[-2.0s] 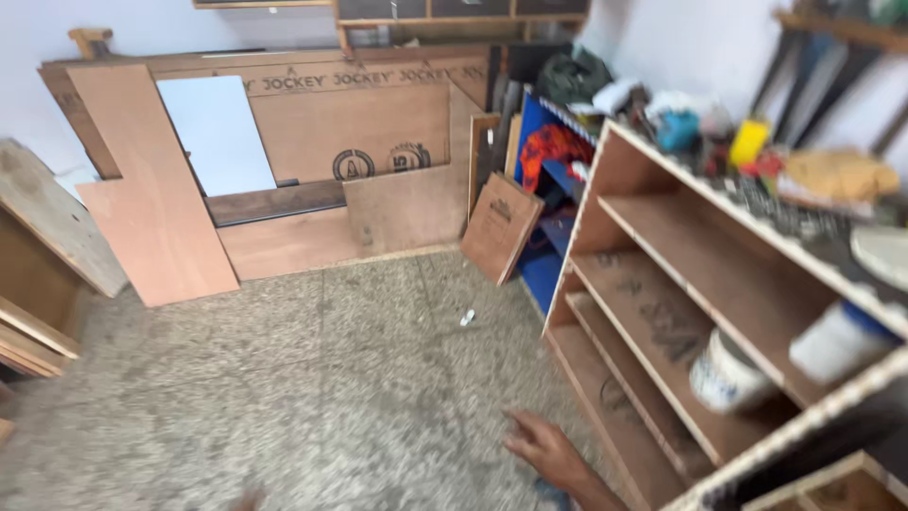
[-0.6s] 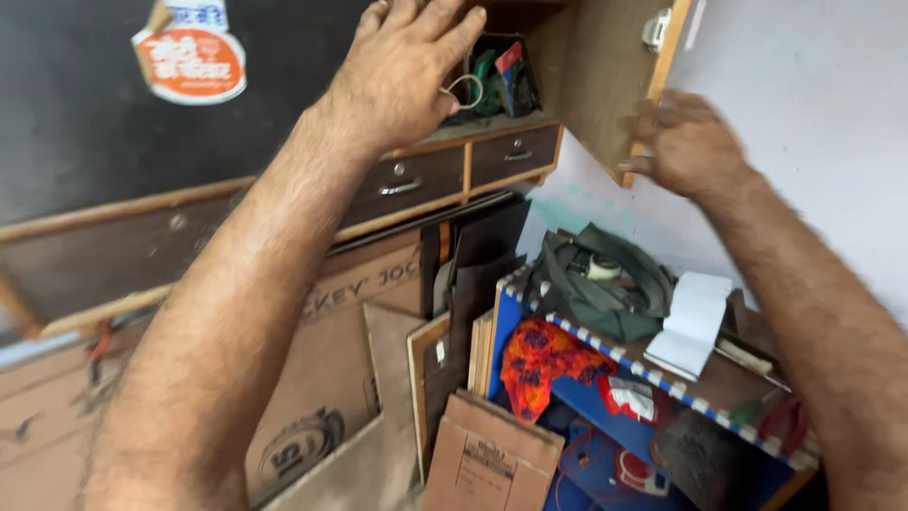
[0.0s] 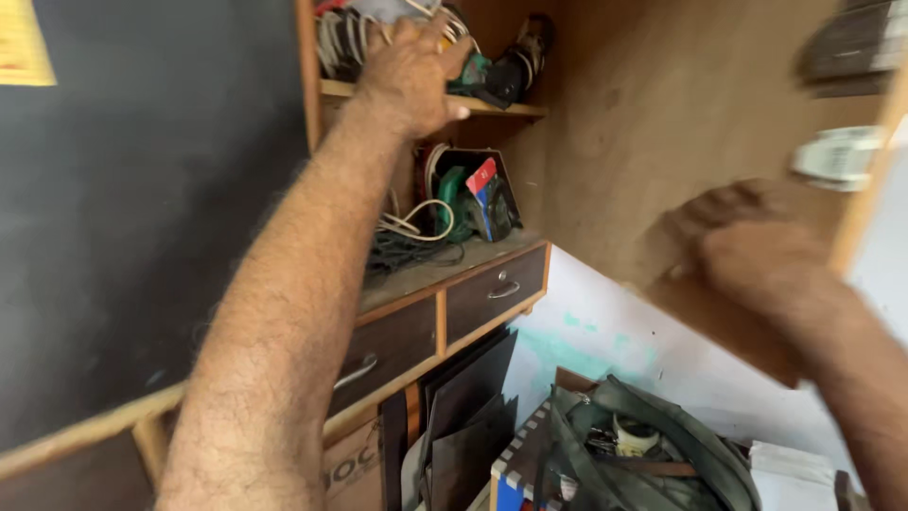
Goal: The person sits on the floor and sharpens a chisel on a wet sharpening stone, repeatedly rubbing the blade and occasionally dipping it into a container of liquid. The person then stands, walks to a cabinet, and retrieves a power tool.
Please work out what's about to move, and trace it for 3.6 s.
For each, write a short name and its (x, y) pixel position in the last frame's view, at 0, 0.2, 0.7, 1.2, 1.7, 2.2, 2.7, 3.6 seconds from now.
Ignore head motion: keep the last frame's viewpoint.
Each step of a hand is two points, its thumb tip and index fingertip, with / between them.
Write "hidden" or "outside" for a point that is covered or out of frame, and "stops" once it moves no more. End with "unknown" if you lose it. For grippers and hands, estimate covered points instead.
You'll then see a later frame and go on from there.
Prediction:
blue electric drill with power cord: (519, 62) (519, 62) (614, 69) (630, 98) (666, 26) (765, 35) (619, 423) hidden
wooden cabinet door: (709, 142) (784, 92) (784, 92) (784, 92) (784, 92) (784, 92) (784, 92) hidden
left hand: (459, 109)/(459, 28) (466, 76)/outside (522, 108)/(507, 29) (527, 120)/(511, 44) (506, 82)/(501, 2) (495, 107)/(488, 34) (635, 476)/(637, 385) unknown
right hand: (662, 270)/(651, 209) (691, 200)/(687, 146) (606, 98)/(590, 65) (625, 120)/(612, 91) (672, 39)/(674, 13) (832, 106)/(883, 68) outside unknown

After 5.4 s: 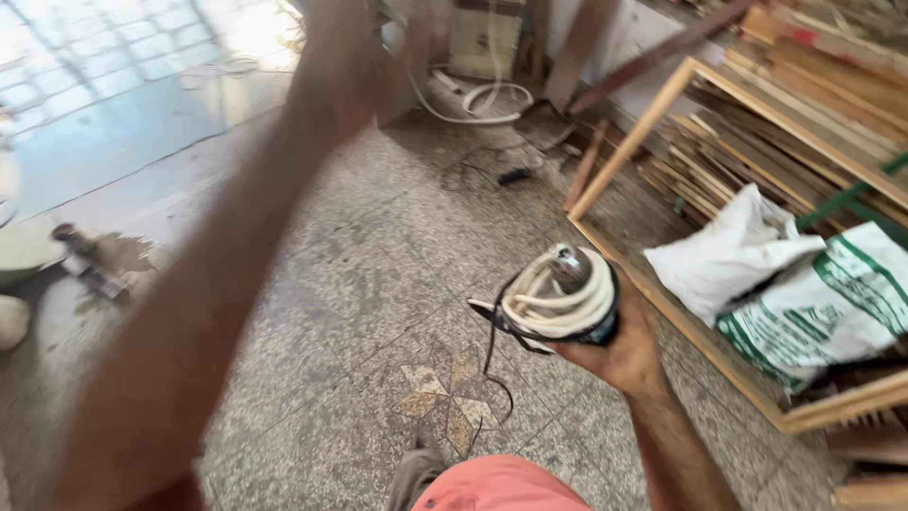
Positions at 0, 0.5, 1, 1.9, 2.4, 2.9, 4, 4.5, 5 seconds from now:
blue electric drill with power cord: (559, 301) (617, 293) (659, 253) (697, 175) (697, 178) (711, 152) (763, 83) (692, 146) (724, 120)
right hand: (553, 342)/(593, 256) (598, 328)/(641, 256) (627, 285)/(701, 236) (662, 211)/(742, 150) (665, 209)/(742, 149) (676, 179)/(765, 118) (736, 89)/(880, 71) (669, 177)/(723, 118) (691, 147)/(785, 73)

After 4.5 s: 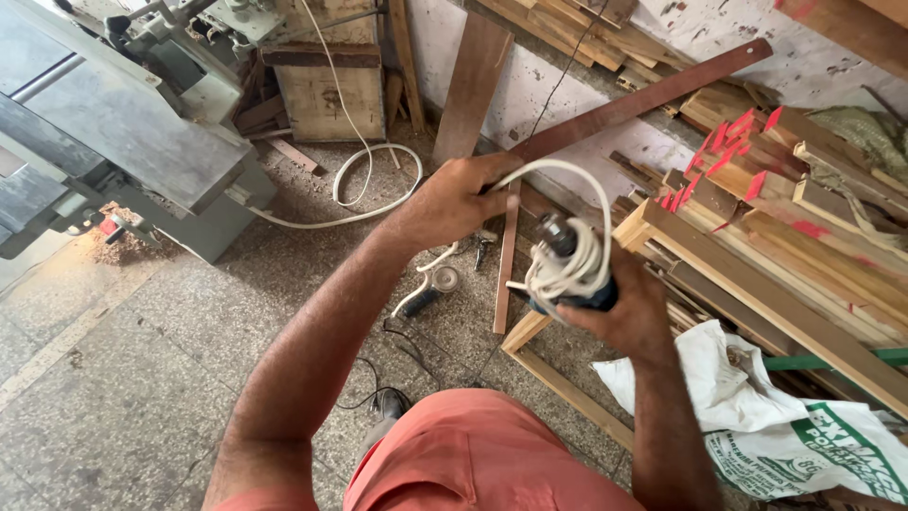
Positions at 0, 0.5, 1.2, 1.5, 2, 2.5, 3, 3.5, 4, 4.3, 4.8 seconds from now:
blue electric drill with power cord: (573, 270) (604, 249) (589, 249) (581, 255) (695, 246) (703, 263) (718, 236) (655, 287) (651, 245) stops
left hand: (530, 187)/(538, 167) (451, 205)/(452, 207) (546, 259)/(551, 239) (508, 211)/(510, 208) (350, 212)/(360, 198) (420, 143)/(414, 147) (581, 195)/(599, 189) (562, 203)/(573, 202) (539, 210)/(510, 220) (568, 244)/(574, 230) (522, 175)/(534, 165)
right hand: (565, 307)/(591, 236) (583, 281)/(640, 194) (571, 290)/(614, 209) (566, 302)/(602, 207) (688, 267)/(747, 207) (648, 309)/(739, 230) (658, 275)/(775, 205) (630, 323)/(683, 243) (619, 290)/(698, 205) (620, 286)/(689, 206) (626, 285)/(680, 210)

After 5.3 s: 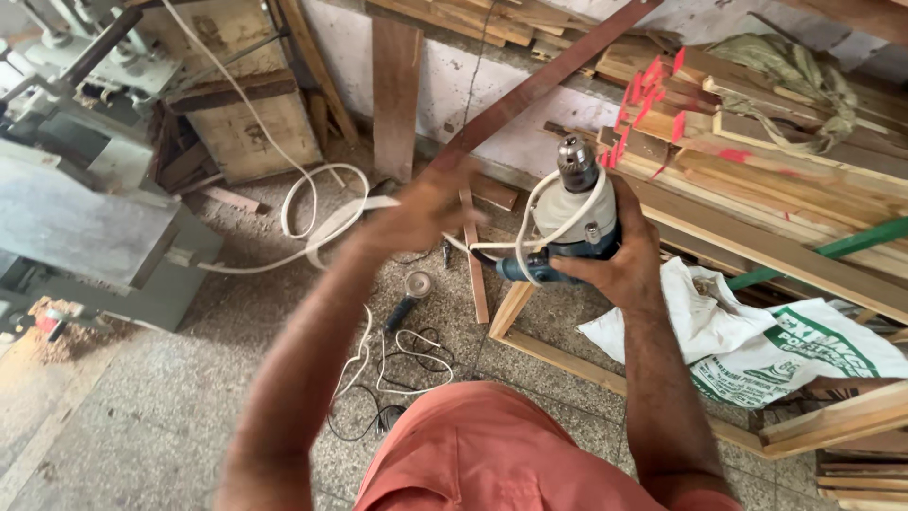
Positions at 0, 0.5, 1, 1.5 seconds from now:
blue electric drill with power cord: (575, 224) (574, 222) (538, 279) (537, 339)
left hand: (463, 198)/(453, 191) (320, 172)/(331, 169) (339, 267)/(346, 247) outside
right hand: (557, 261)/(599, 174) (557, 254)/(590, 184) (527, 289)/(556, 255) (517, 340)/(539, 314)

